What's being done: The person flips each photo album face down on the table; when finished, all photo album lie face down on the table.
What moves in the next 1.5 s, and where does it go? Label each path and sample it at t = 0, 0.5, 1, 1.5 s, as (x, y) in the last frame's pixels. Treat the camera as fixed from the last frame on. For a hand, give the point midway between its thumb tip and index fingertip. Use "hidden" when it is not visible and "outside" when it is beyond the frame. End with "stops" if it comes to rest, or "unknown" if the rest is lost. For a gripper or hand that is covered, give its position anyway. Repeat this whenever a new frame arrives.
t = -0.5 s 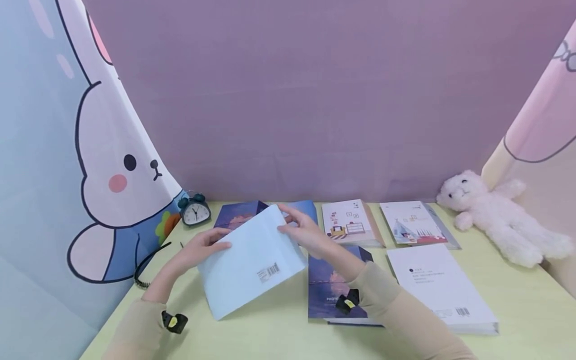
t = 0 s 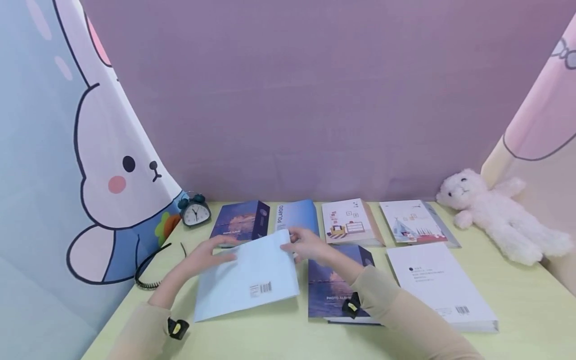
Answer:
left hand: (236, 250) (242, 284) (242, 292) unknown
right hand: (279, 241) (285, 248) (283, 258) unknown

